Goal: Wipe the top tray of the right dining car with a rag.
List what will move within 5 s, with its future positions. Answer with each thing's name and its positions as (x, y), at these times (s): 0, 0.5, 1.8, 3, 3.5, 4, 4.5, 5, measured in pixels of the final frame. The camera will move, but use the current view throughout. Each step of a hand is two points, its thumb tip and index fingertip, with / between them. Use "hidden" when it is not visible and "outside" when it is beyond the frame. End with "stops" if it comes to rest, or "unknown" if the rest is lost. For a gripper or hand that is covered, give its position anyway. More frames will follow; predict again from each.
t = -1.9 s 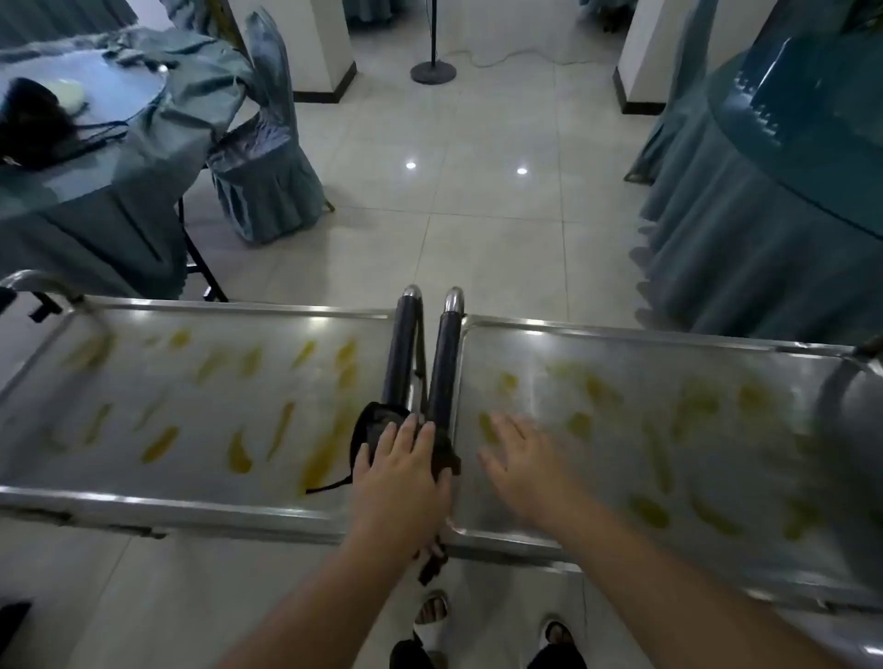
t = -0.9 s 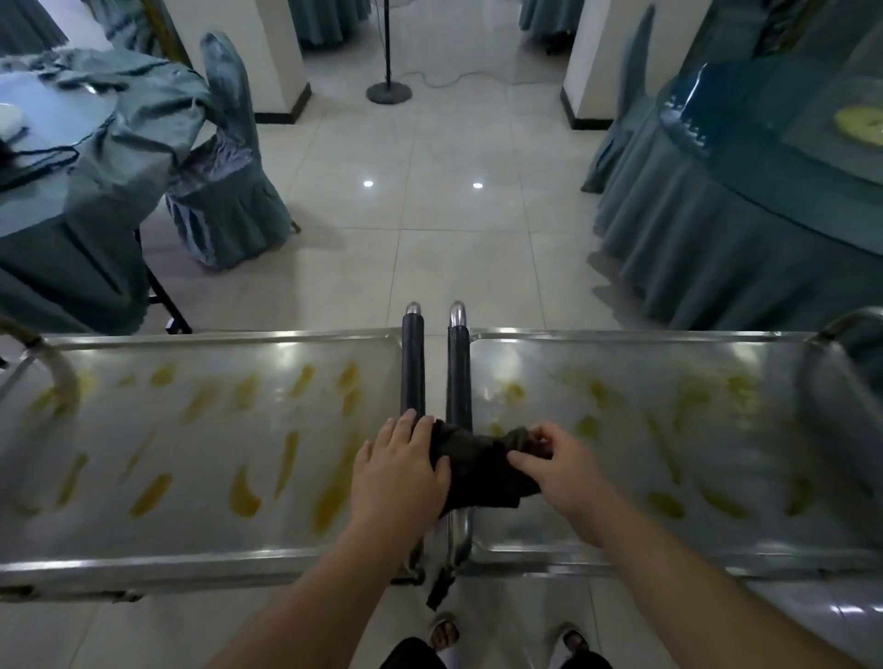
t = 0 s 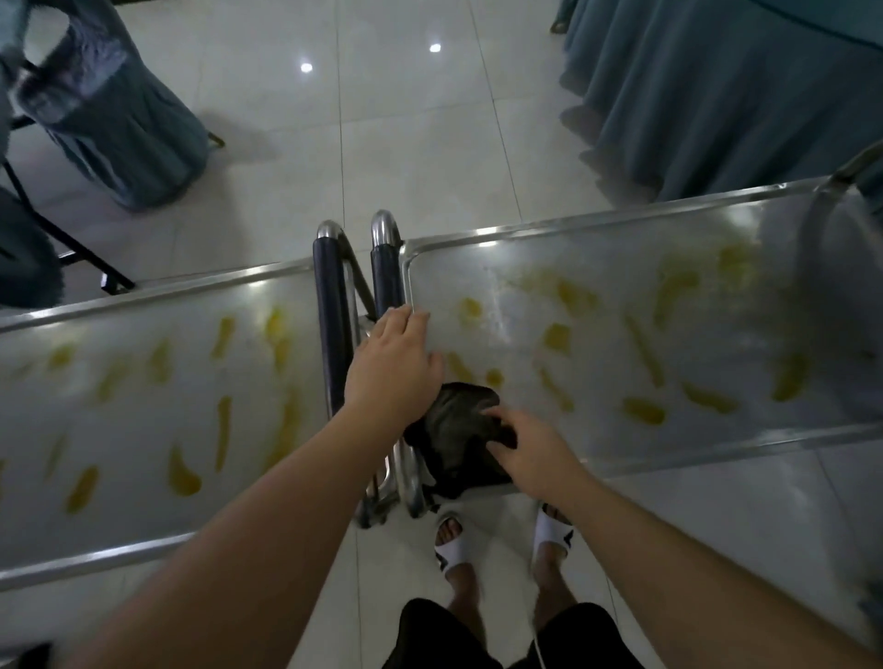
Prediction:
black cleaning rag: (464, 439) (476, 427) (489, 361) (515, 256) (584, 385) (605, 329) (608, 262) (677, 397)
left hand: (436, 346)/(421, 308) (424, 324)/(396, 279) (428, 320)/(394, 284) (440, 304)/(410, 268) stops
right hand: (488, 442)/(479, 414) (439, 463)/(430, 423) (464, 404)/(450, 369) (486, 279)/(474, 252) (553, 419)/(538, 383) (577, 362)/(560, 333) (570, 284)/(558, 257) (647, 438)/(626, 400)

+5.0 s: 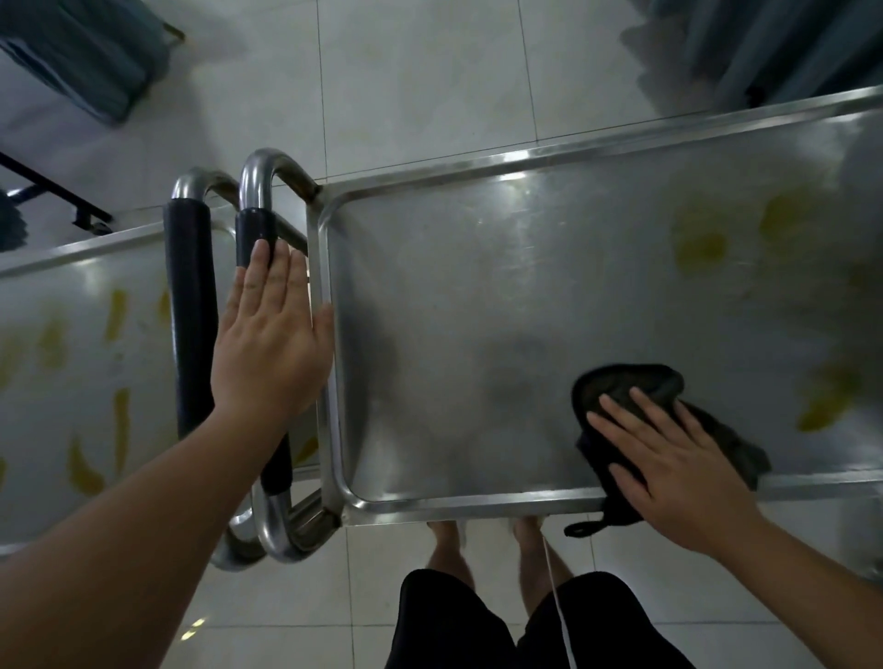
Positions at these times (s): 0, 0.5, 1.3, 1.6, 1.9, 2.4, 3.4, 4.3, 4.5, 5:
black cleaning rag: (654, 436) (639, 179) (627, 434) (362, 459) (497, 427) (556, 373) (566, 296) (677, 219) (512, 213) (470, 228)
right hand: (617, 464)/(598, 411) (597, 205)/(586, 161) (573, 436)/(596, 389) (333, 494)/(318, 448) (457, 448)/(455, 394) (507, 364)/(539, 328) (517, 291)/(549, 255) (632, 204)/(671, 179) (468, 209)/(494, 174) (432, 245)/(429, 205)

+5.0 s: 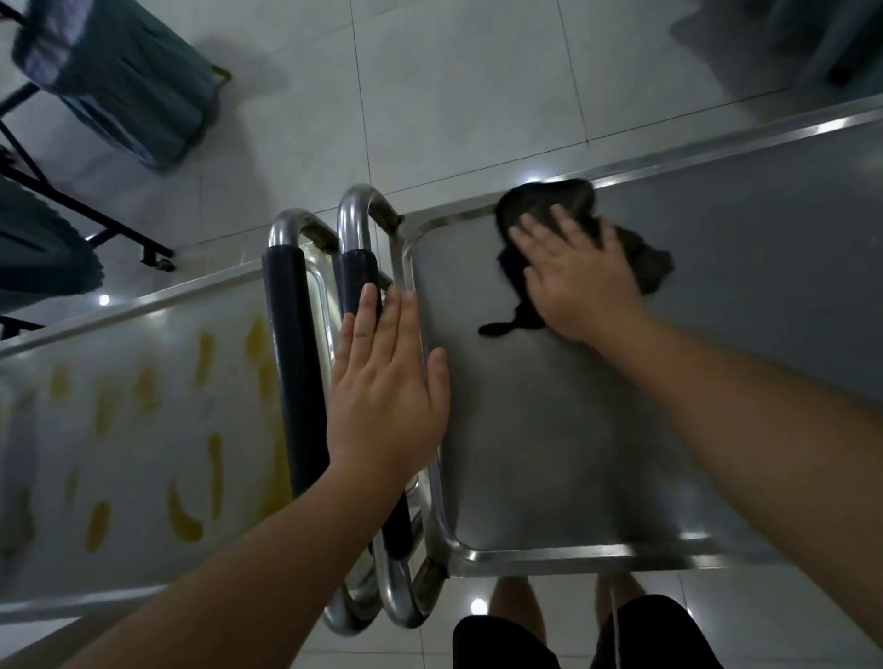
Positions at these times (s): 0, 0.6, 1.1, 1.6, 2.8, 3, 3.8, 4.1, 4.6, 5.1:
black cleaning rag: (568, 248) (525, 211) (468, 408) (691, 488) (684, 495) (788, 467) (856, 479) outside outside outside
left hand: (436, 344)/(400, 289) (426, 349)/(393, 295) (425, 346)/(393, 292) (426, 346)/(394, 292) (432, 345)/(399, 292) (439, 343)/(405, 295) (502, 394)/(495, 331) (720, 394)/(686, 339) (754, 343)/(719, 293) (758, 348)/(716, 295)
right hand: (528, 270)/(519, 227) (469, 226)/(474, 182) (425, 449)/(405, 403) (654, 524)/(628, 469) (653, 535)/(621, 474) (726, 488)/(718, 425) (791, 497)/(773, 425) (863, 509)/(825, 437) (858, 505)/(824, 439) outside

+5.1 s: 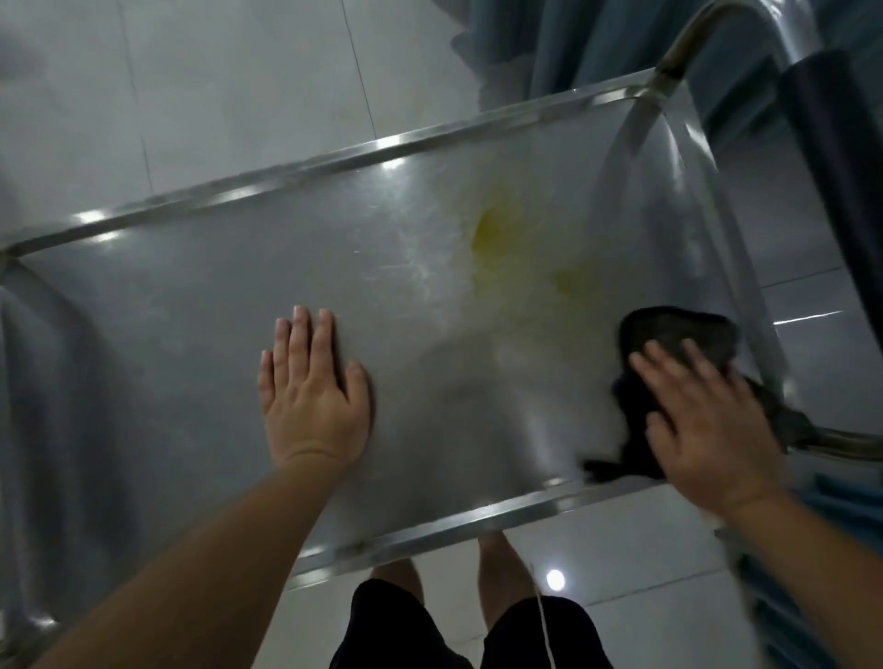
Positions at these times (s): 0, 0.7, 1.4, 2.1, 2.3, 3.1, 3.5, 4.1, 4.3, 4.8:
black cleaning rag: (690, 393) (436, 379) (503, 307) (652, 188) (508, 214) (561, 166) (308, 220) (630, 113) (651, 127) (725, 394)
right hand: (653, 417)/(641, 354) (412, 423)/(389, 371) (450, 322)/(460, 271) (598, 176)/(631, 143) (457, 202)/(485, 167) (514, 154)/(555, 119) (279, 253)/(251, 219) (584, 121)/(591, 77) (601, 133)/(612, 90) (682, 411)/(684, 358)

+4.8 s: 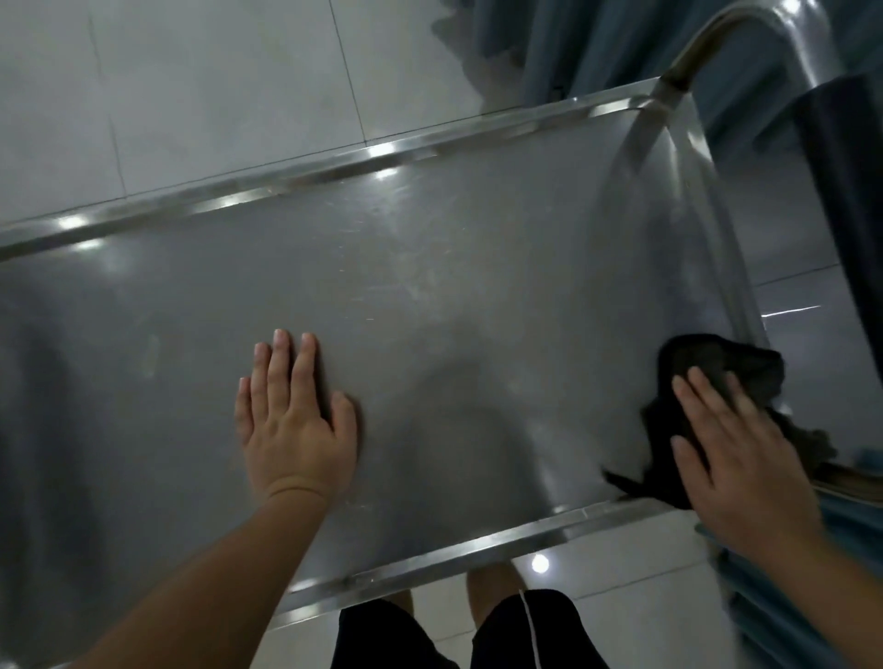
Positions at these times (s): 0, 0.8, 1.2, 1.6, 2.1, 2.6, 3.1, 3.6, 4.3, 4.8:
black cleaning rag: (720, 421) (586, 170) (641, 453) (555, 278) (500, 217) (521, 449) (394, 182) (447, 507) (364, 377) (301, 243)
left hand: (333, 391)/(297, 336) (329, 389)/(293, 334) (332, 393)/(295, 337) (331, 390)/(293, 336) (331, 393)/(295, 338) (334, 393)/(298, 339) (331, 391)/(294, 335) (329, 391)/(296, 332) (228, 437)/(197, 382) (227, 440)/(198, 386)
right hand: (677, 438)/(680, 381) (538, 178)/(537, 133) (606, 483)/(591, 427) (506, 294)/(501, 247) (449, 239)/(451, 187) (475, 475)/(467, 416) (339, 197)/(343, 141) (400, 542)/(392, 477) (321, 401)/(314, 348) (255, 266)/(259, 213)

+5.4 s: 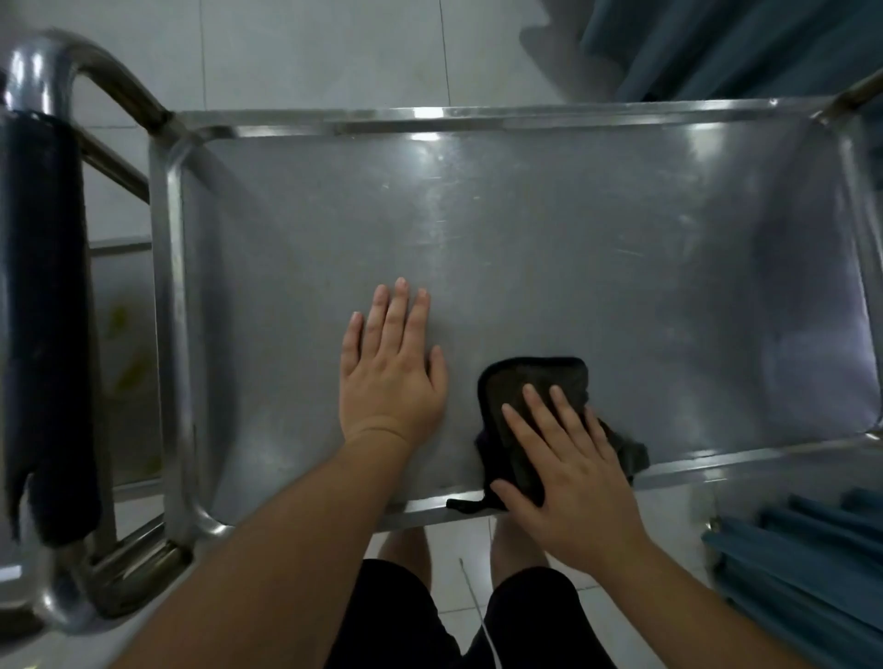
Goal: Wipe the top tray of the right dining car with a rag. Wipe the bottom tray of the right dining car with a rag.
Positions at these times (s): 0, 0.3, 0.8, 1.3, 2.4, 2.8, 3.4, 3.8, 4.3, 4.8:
black cleaning rag: (548, 435) (548, 454) (591, 538) outside outside outside (355, 544) (336, 450) (343, 426) (500, 394)
left hand: (430, 347)/(410, 291) (431, 346)/(415, 287) (455, 486)/(442, 430) outside/(580, 650) outside outside (268, 559)/(264, 559) (249, 473)/(255, 484) (243, 474)/(251, 474) (245, 480)/(248, 476)
right hand: (499, 476)/(515, 402) (499, 486)/(516, 436) (516, 555)/(536, 530) outside/(715, 636) outside outside (345, 537)/(369, 530) (298, 450)/(314, 438) (316, 443)/(313, 409) (467, 386)/(486, 360)

